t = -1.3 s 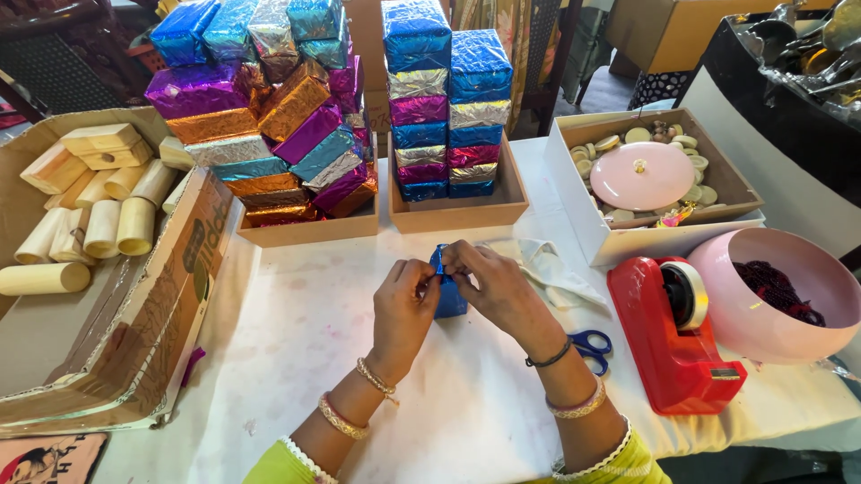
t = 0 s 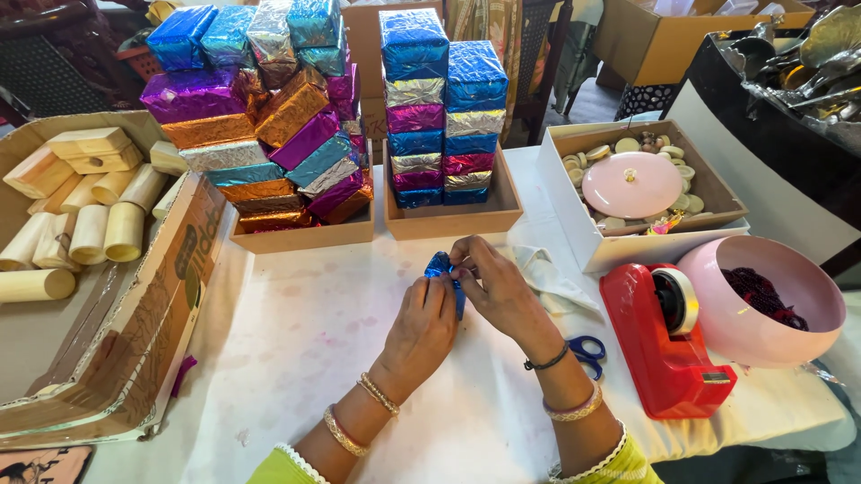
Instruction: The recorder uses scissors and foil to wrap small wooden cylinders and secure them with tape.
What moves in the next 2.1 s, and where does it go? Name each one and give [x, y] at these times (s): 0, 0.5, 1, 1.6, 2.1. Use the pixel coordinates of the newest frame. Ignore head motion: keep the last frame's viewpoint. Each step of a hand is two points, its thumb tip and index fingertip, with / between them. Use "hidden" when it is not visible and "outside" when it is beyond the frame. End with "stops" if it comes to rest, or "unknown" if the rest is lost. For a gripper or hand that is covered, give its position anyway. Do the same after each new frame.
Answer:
left hand: [453, 312]/[446, 277] [456, 311]/[449, 277] [449, 322]/[452, 307] [446, 314]/[446, 290] [455, 328]/[454, 305]

